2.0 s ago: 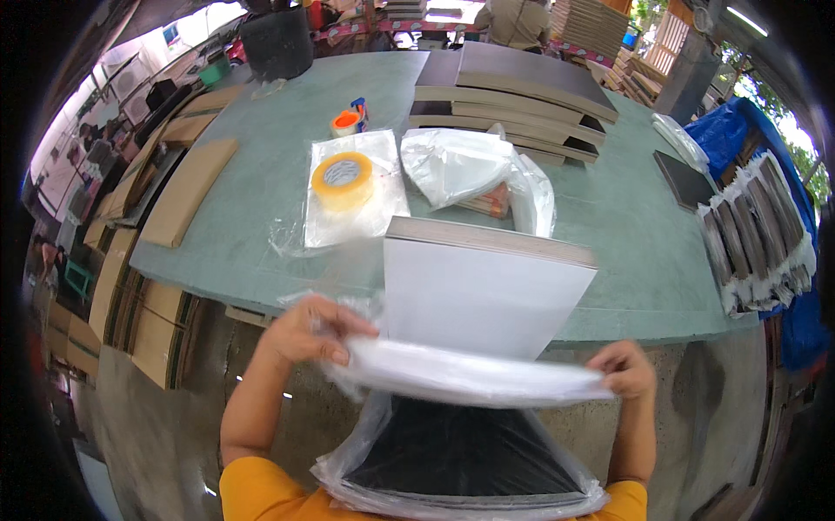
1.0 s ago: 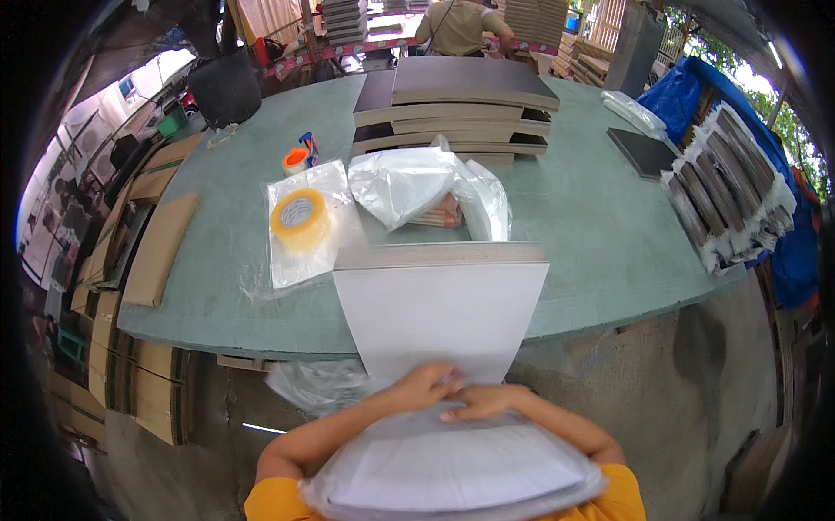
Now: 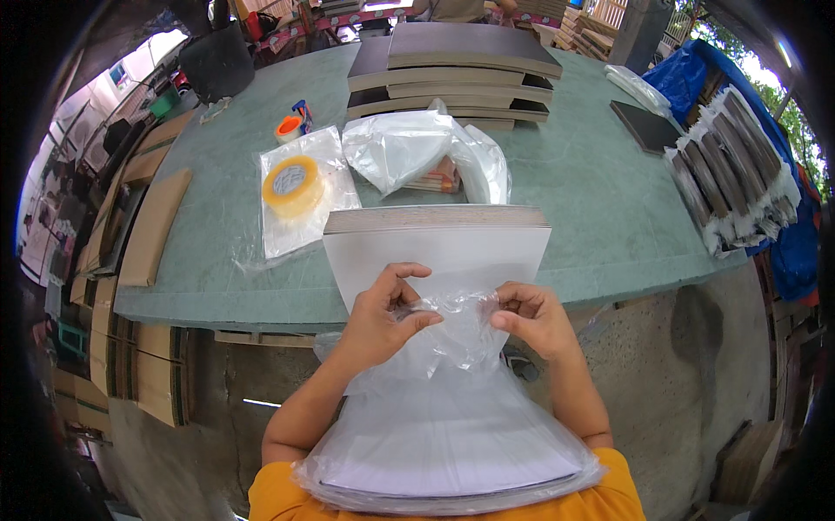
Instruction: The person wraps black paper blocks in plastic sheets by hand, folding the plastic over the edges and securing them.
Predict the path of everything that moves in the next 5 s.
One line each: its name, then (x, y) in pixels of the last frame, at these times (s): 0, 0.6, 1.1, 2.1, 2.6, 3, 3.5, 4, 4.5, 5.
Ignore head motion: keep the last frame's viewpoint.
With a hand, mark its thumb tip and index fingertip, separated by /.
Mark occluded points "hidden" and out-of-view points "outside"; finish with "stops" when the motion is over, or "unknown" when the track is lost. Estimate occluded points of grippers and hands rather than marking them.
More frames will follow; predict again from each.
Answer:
clear plastic bag: (450, 336) (414, 291) (497, 309) (474, 317) (440, 287) (468, 368) (447, 447) (448, 427) stops
clear plastic bag: hidden hidden hidden hidden hidden hidden hidden hidden (486, 175) (492, 158)
black and white board: (437, 276) (437, 276) (437, 276) (437, 276) (415, 329) (466, 368) (447, 453) (448, 427) stops
left hand: (437, 323)/(424, 276) (294, 258)/(292, 260) (446, 323)/(446, 315) (387, 359)/(368, 356) (314, 296)/(331, 255) (367, 384)/(375, 376) (422, 438)/(443, 426) (509, 158)/(502, 154) (468, 149)/(471, 142) (463, 127)/(463, 114)
right hand: (490, 317)/(490, 310) (539, 297)/(533, 301) (517, 308)/(483, 276) (586, 258)/(589, 239) (582, 292)/(573, 254) (510, 368)/(507, 357) (463, 434)/(436, 422) (461, 373)/(458, 371) stops

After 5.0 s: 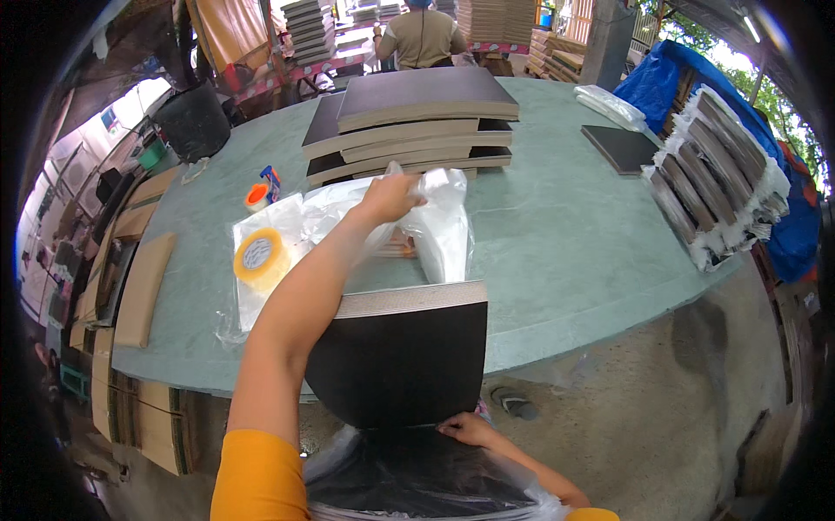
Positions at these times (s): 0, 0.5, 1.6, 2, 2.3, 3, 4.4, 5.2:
clear plastic bag: (444, 219) (296, 280) (378, 382) (396, 391) (334, 398) (409, 457) (336, 398) (366, 425)
black and white board: (402, 365) (402, 365) (402, 365) (402, 365) (402, 365) (402, 365) (402, 365) (381, 410)
left hand: (410, 190)/(410, 176) (276, 344)/(263, 315) (268, 354)/(268, 361) (297, 401)/(291, 406) (216, 367)/(216, 364) (363, 426)/(365, 415) (260, 405)/(262, 403) (265, 415)/(267, 390)
right hand: (441, 431)/(439, 428) (437, 430)/(439, 427) (431, 400)/(432, 397) (525, 363)/(515, 374) (442, 398)/(430, 398) (437, 502)/(435, 481) (479, 356)/(473, 334) (533, 393)/(512, 378)

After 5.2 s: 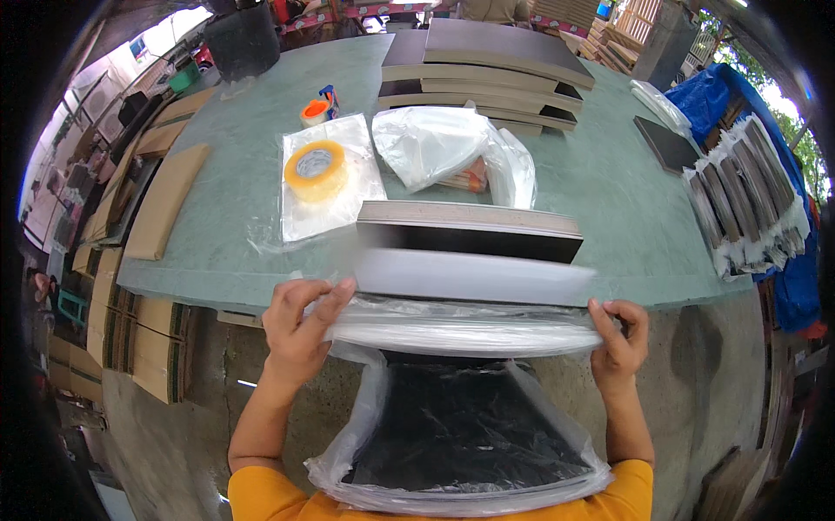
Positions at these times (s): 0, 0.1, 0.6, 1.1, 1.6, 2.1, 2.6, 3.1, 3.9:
clear plastic bag: (463, 331) (463, 333) (444, 425) (453, 428) (455, 440) stops
clear plastic bag: (342, 354) (331, 358) (343, 353) (323, 352) (465, 324) (474, 315) (489, 332) (491, 327) (489, 352)
black and white board: (463, 323) (463, 334) (443, 425) (457, 438) stops
left hand: (326, 319)/(350, 284) (335, 334)/(347, 295) (377, 368)/(373, 366) (418, 385)/(419, 377) (454, 320)/(452, 304) (460, 322)/(451, 278) (485, 318)/(477, 265) (460, 305)/(450, 296) (494, 351)/(483, 347)
right hand: (601, 327)/(594, 305) (599, 339)/(599, 316) (522, 363)/(520, 361) (484, 390)/(483, 374) (491, 331)/(484, 310) (518, 328)/(525, 293) (505, 346)/(508, 307) (545, 313)/(540, 314) (549, 318)/(534, 296)

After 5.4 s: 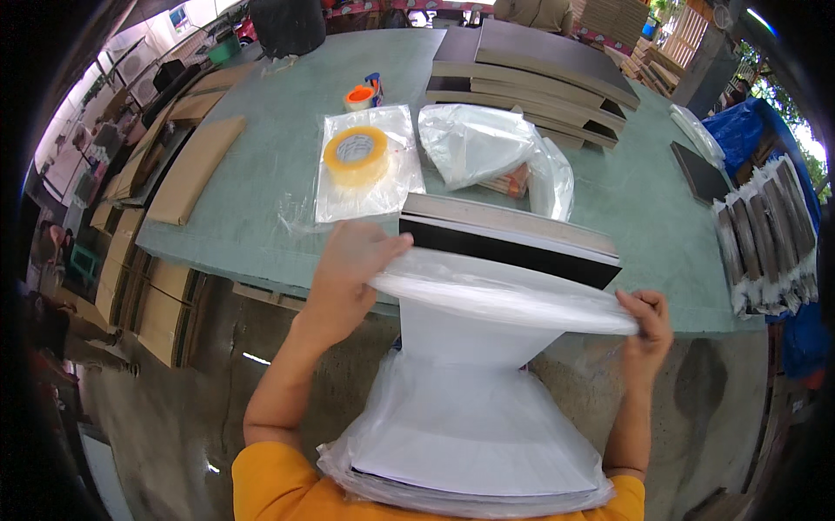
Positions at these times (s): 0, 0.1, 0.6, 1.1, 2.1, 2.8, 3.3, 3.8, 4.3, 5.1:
clear plastic bag: (502, 293) (491, 324) (464, 441) (462, 439) (471, 431) stops
clear plastic bag: hidden hidden hidden (548, 181) (564, 155) (526, 128) (483, 82) (438, 348) (493, 369) (470, 276)
black and white board: (483, 332) (475, 337) (465, 442) (472, 431) stops
left hand: (371, 274)/(406, 237) (372, 310)/(396, 273) (387, 353)/(393, 346) (426, 395)/(437, 384) (537, 139)/(533, 133) (534, 74)/(522, 71) (483, 35)/(475, 19) (456, 381)/(451, 364) (482, 366)/(485, 352) (418, 227)/(421, 217)
right hand: (625, 325)/(626, 292) (631, 345)/(629, 327) (537, 367)/(534, 364) (471, 406)/(460, 390) (467, 386)/(462, 373) (468, 385)/(463, 374) (468, 382)/(463, 371) (473, 387)/(470, 346) (512, 400)/(512, 346) (549, 308)/(535, 301)

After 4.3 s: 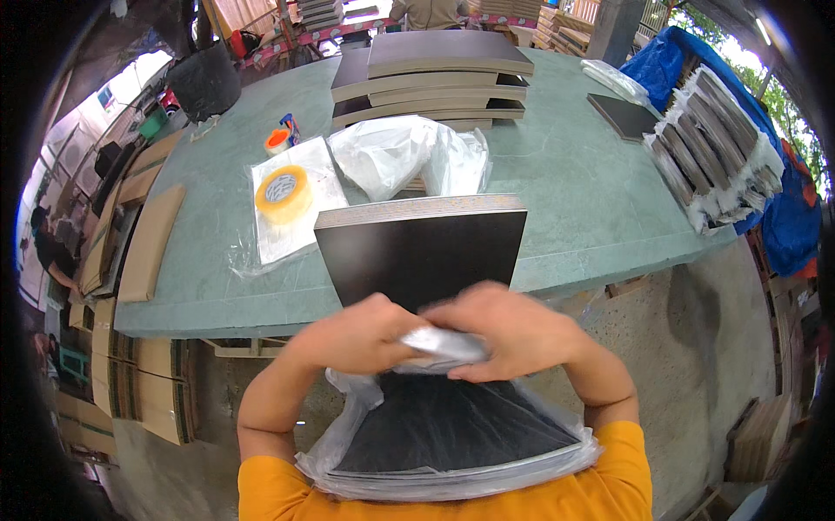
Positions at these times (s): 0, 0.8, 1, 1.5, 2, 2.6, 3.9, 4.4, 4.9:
clear plastic bag: (437, 349) (398, 272) (410, 268) (410, 268) (435, 273) (404, 329) (465, 317) (432, 329) (413, 271)
clear plastic bag: hidden hidden hidden hidden hidden (309, 339) (330, 306) (282, 284) (259, 322)
black and white board: (420, 260) (420, 260) (420, 260) (420, 260) (420, 260) (420, 260) (420, 260) (420, 260) (414, 308)
left hand: (417, 347)/(420, 334) (335, 242)/(338, 232) (378, 270)/(366, 240) (424, 275)/(418, 238) (397, 301)/(404, 288) (440, 319)/(430, 315) (389, 382)/(387, 373) (368, 363)/(360, 357) (313, 284)/(327, 221)
right hand: (455, 370)/(441, 321) (478, 281)/(466, 278) (466, 279)/(467, 275) (475, 293)/(478, 291) (540, 234)/(525, 241) (450, 274)/(451, 289) (525, 340)/(527, 322) (536, 336)/(526, 327) (552, 263)/(525, 214)

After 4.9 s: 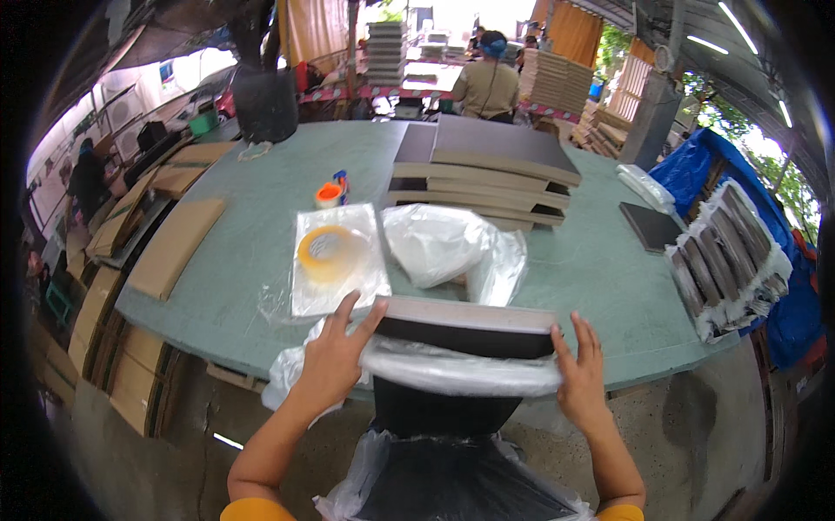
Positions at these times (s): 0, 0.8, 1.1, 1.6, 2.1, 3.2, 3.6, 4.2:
clear plastic bag: (459, 369) (440, 481) (466, 478) (472, 499) stops
clear plastic bag: (294, 378) (297, 436) (364, 418) (428, 424) (471, 363) (461, 395) (449, 380) (487, 408)
black and white board: (446, 397) (439, 481) (470, 496) stops
left hand: (353, 355)/(383, 304) (379, 433)/(375, 431) (383, 492)/(402, 487) (491, 386)/(491, 362) (453, 354)/(439, 310) (319, 343)/(310, 317) (350, 338)/(340, 329) (474, 401)/(477, 392)
right hand: (571, 372)/(558, 329) (493, 436)/(494, 431) (542, 498)/(501, 497) (442, 441)/(435, 422) (493, 448)/(489, 406) (566, 397)/(551, 383) (553, 398)/(542, 403) (527, 412)/(509, 391)

